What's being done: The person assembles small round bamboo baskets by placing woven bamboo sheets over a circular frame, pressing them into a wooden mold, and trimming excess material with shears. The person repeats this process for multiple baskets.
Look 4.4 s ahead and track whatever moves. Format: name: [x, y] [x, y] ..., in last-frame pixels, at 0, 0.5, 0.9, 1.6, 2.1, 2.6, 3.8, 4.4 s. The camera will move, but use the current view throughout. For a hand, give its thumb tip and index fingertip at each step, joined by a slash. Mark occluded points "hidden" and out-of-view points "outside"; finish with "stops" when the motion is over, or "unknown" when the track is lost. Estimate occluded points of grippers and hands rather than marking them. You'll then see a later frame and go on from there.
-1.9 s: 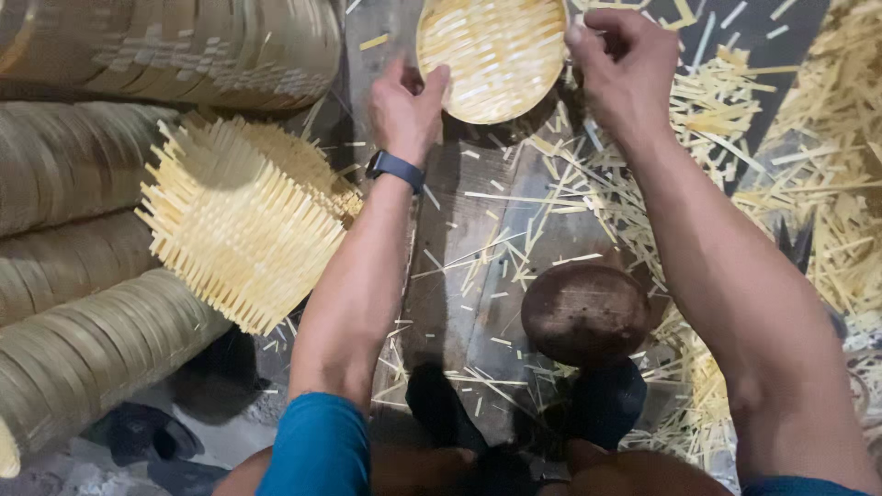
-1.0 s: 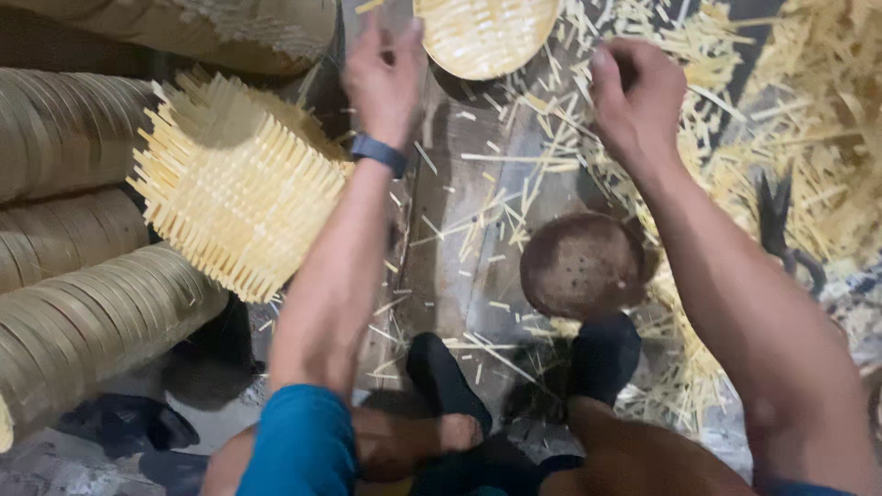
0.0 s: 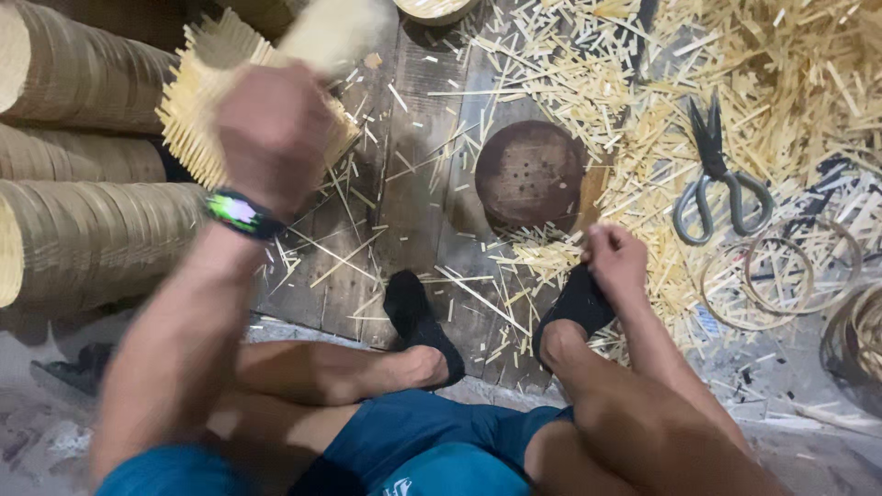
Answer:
woven bamboo sheet: [331, 39] [535, 170] [538, 170] [530, 167] stops
thin bamboo ring: [802, 266] [802, 266] [802, 266] [823, 245] [632, 198] [603, 274] [583, 238] [525, 167]
left hand: [303, 88]/[305, 99] [485, 183]/[459, 157] [481, 182]/[465, 160] [486, 182]/[476, 170] [567, 127]/[580, 136] [565, 184]/[572, 211] [529, 157]/[508, 191] [477, 151]/[471, 148]
right hand: [593, 226]/[585, 230] [569, 191]/[579, 186] [569, 191]/[581, 183] [754, 260]/[756, 259] [680, 270]/[667, 267] [595, 216]/[614, 207] [668, 167]/[641, 212] [579, 165]/[586, 161]

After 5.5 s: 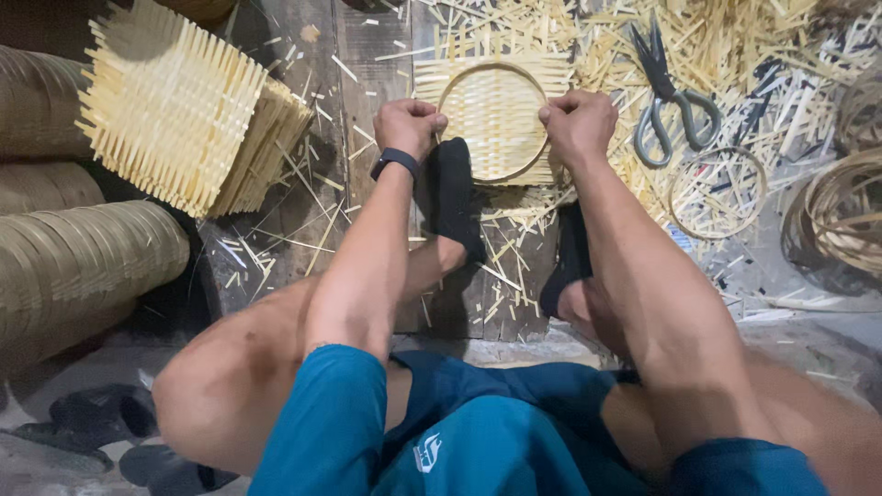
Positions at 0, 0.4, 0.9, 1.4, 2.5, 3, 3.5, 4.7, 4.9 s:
woven bamboo sheet: [493, 118] [493, 118] [509, 108] [497, 98] [481, 118] [511, 117] [496, 126] [515, 108] [517, 104]
thin bamboo ring: [492, 121] [494, 120] [502, 121] [496, 109] [481, 122] [506, 116] [491, 130] [508, 119] [512, 114]
round dark wooden mold: hidden hidden hidden hidden hidden hidden [489, 130] [508, 119] [512, 116]
large metal shears: [666, 94] [666, 94] [666, 94] [666, 94] [666, 94] [666, 94] [659, 102] [573, 116] [584, 106]
left hand: [442, 120]/[432, 112] [442, 118]/[433, 111] [494, 58]/[491, 52] [482, 52]/[483, 54] [438, 110]/[439, 112] [506, 95]/[502, 58] [462, 160]/[455, 136] [521, 146]/[518, 102] [520, 149]/[526, 103]
right hand: [548, 110]/[555, 103] [549, 110]/[556, 104] [489, 168]/[488, 188] [510, 97]/[521, 91] [450, 62]/[483, 70] [751, 107]/[778, 81] [649, 156]/[685, 128] [595, 125]/[613, 131] [594, 127]/[623, 110]

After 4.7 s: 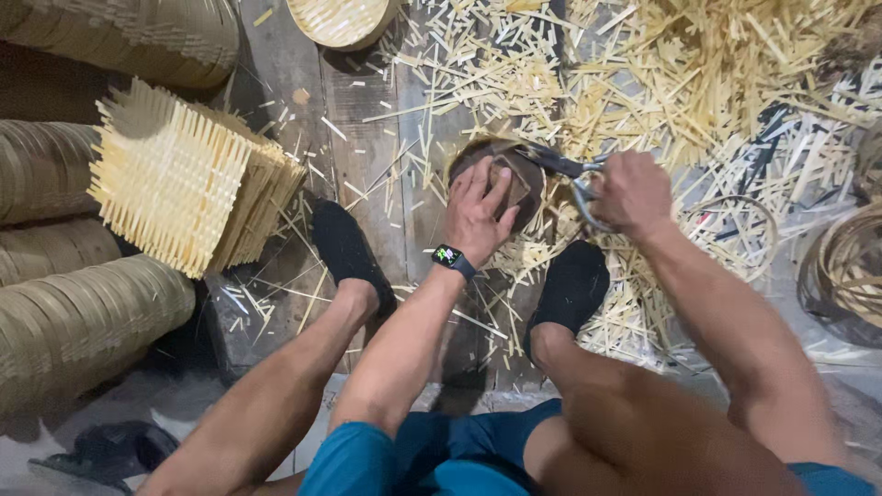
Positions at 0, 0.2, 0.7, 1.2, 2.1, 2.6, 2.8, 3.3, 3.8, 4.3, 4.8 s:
large metal shears: [572, 169] [583, 159] [569, 157] [577, 159] [580, 164] [588, 163] [581, 161] [574, 158] [585, 158] [601, 153] [626, 133]
left hand: [512, 210]/[506, 170] [511, 212]/[514, 171] [524, 207]/[488, 153] [507, 224]/[507, 156] [503, 232]/[525, 169] [510, 222]/[495, 151] [510, 227]/[514, 153] [495, 223]/[536, 165] [507, 227]/[488, 151] [526, 234]/[504, 151] [514, 226]/[513, 151]
right hand: [595, 178]/[615, 182] [594, 180]/[624, 163] [586, 182]/[618, 172] [597, 171]/[619, 157] [604, 178]/[623, 171] [609, 192]/[631, 179] [597, 189]/[629, 175] [591, 178]/[623, 165] [603, 177]/[622, 174] [609, 175]/[641, 183] [612, 170]/[639, 166]

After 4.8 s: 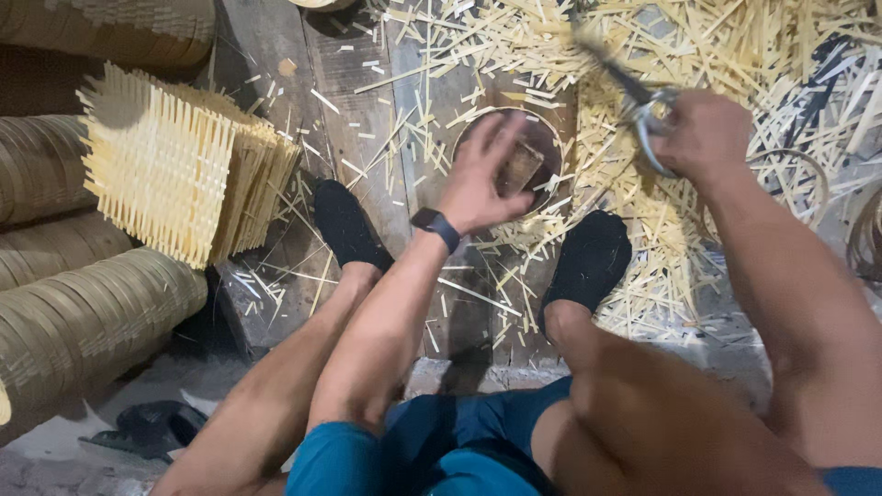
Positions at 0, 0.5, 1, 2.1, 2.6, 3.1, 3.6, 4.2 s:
woven bamboo sheet: hidden hidden hidden hidden hidden [486, 165] [457, 70] outside
thin bamboo ring: [507, 161] [532, 171] [533, 173] [529, 174] [518, 164] [486, 165] [457, 70] outside
round dark wooden mold: [510, 163] [530, 175] [530, 176] [528, 172] [539, 167] [672, 132] [676, 132] [674, 125]
large metal shears: [639, 96] [686, 67] stops
left hand: [522, 203]/[517, 120] [503, 138]/[496, 127] [485, 143]/[477, 141] [497, 204]/[506, 211] [498, 164]/[494, 145] [435, 131]/[427, 126] [451, 151]/[470, 126] [337, 12]/outside
right hand: [633, 133]/[665, 126] [569, 144]/[579, 138] [571, 158]/[589, 145] [571, 192]/[581, 193] [513, 199]/[563, 157] [642, 148]/[723, 105] [635, 146]/[711, 107] [637, 145]/[713, 98]

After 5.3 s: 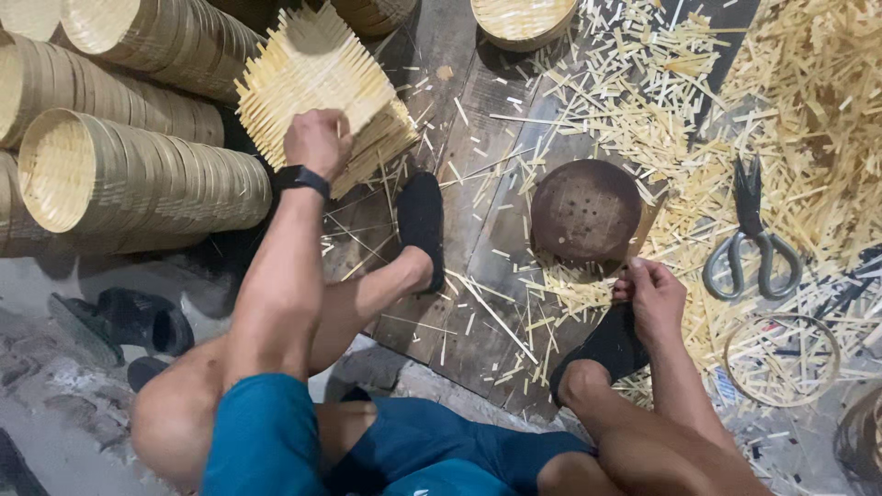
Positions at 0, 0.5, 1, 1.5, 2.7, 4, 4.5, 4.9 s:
woven bamboo sheet: [314, 85] [579, 215] [588, 219] [567, 211] [610, 213] stops
thin bamboo ring: [781, 360] [781, 360] [781, 360] [781, 360] [631, 335] [621, 253] [638, 239] [602, 218]
left hand: [344, 130]/[339, 120] [564, 277]/[576, 263] [528, 208]/[520, 199] [525, 197]/[510, 173] [683, 208]/[686, 272] [595, 190]/[586, 218] [586, 198]/[599, 201] [558, 202]/[553, 195]
right hand: [637, 258]/[629, 262] [650, 243]/[639, 237] [635, 247]/[643, 243] [802, 319]/[819, 319] [655, 291]/[677, 282] [739, 260]/[711, 296] [732, 283]/[736, 273] [670, 231]/[677, 220]

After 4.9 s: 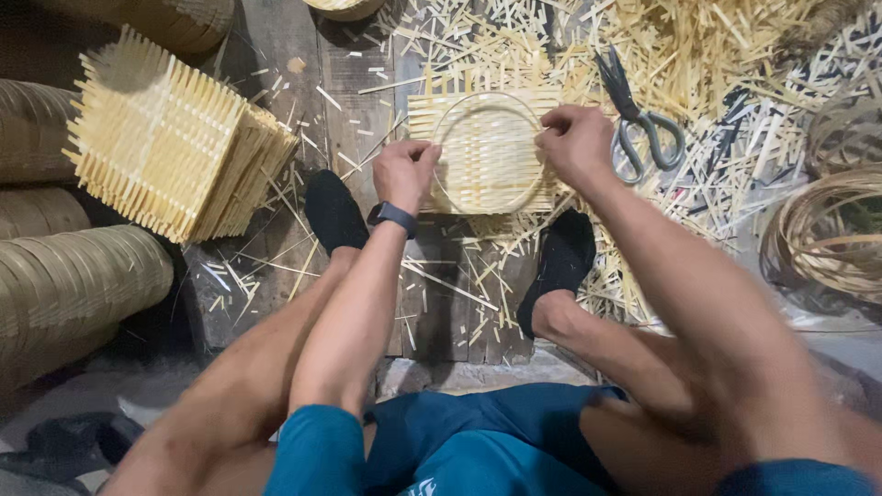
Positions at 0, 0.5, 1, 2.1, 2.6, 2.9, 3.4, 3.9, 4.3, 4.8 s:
woven bamboo sheet: [482, 149] [482, 149] [482, 149] [501, 142] [499, 135] [489, 136] [482, 145] [476, 147] [494, 160] [494, 157]
thin bamboo ring: [488, 153] [485, 156] [483, 150] [494, 162] [494, 159] [488, 157] [474, 169] [472, 164] [487, 159] [469, 158]
left hand: [437, 149]/[430, 146] [434, 149]/[425, 144] [431, 148]/[425, 142] [480, 102]/[479, 94] [475, 91]/[474, 90] [477, 91]/[478, 90] [478, 92]/[465, 83] [432, 131]/[431, 137] [490, 129]/[480, 96] [461, 204]/[473, 191]
right hand: [542, 136]/[544, 125] [533, 133]/[540, 129] [534, 138]/[541, 131] [483, 192]/[489, 214] [480, 196]/[488, 214] [492, 98]/[497, 83] [506, 64]/[496, 75] [438, 96]/[468, 101] [654, 68]/[670, 61] [630, 177]/[647, 164]

